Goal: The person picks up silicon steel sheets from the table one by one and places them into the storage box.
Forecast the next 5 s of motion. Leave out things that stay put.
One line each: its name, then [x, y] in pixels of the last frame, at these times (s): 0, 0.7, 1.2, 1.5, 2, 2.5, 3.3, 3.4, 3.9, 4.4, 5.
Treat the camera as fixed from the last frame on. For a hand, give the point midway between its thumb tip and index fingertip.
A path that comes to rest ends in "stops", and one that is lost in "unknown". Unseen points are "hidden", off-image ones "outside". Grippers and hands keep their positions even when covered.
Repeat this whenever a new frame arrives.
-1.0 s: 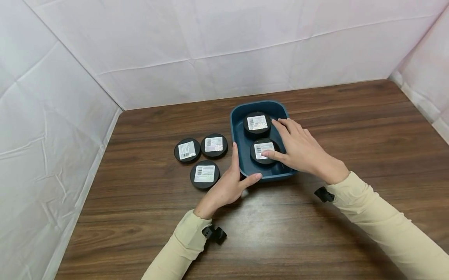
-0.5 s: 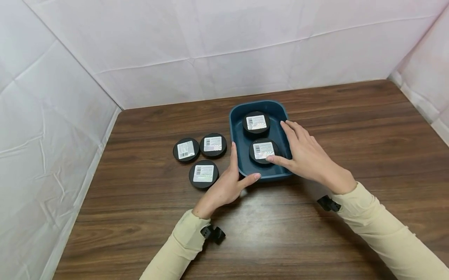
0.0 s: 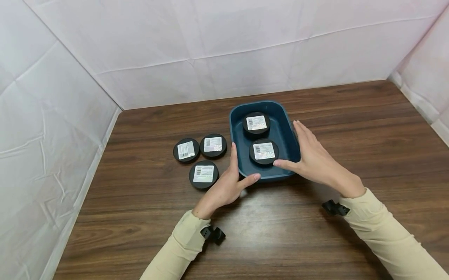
left hand: [246, 156] [246, 155] [246, 156] [246, 155] [247, 156] [247, 155] [245, 156] [245, 156] [240, 154] [241, 157] [233, 157]
right hand: [284, 141] [288, 145] [289, 148] [287, 149] stops

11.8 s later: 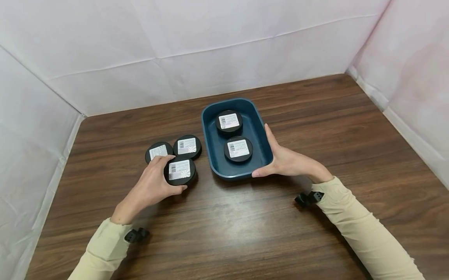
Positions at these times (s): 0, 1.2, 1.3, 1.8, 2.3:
black round silicon steel sheet with white label: [180, 171] [185, 166] [185, 165] [188, 162] [201, 159]
left hand: [184, 170] [188, 165] [188, 164] [191, 161] [202, 158]

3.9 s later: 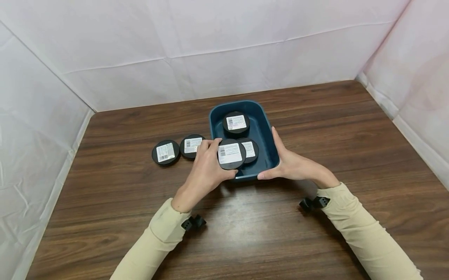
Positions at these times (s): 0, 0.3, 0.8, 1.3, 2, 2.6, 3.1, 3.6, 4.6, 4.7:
black round silicon steel sheet with white label: [230, 154] [233, 153] [237, 150] [241, 151] [244, 149] [246, 147] stops
left hand: [231, 154] [233, 153] [236, 150] [239, 150] [242, 150] stops

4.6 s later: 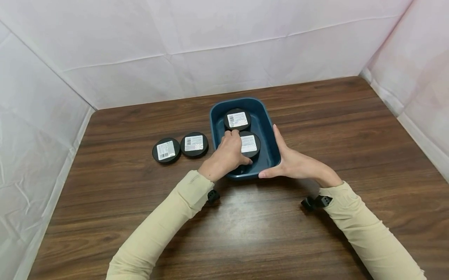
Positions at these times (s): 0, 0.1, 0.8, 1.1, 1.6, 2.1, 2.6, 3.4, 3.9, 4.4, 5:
left hand: [245, 147] [245, 147] [244, 145] [244, 143] [245, 142] [245, 138] [244, 142] [234, 148] [224, 153] [223, 157] [216, 157]

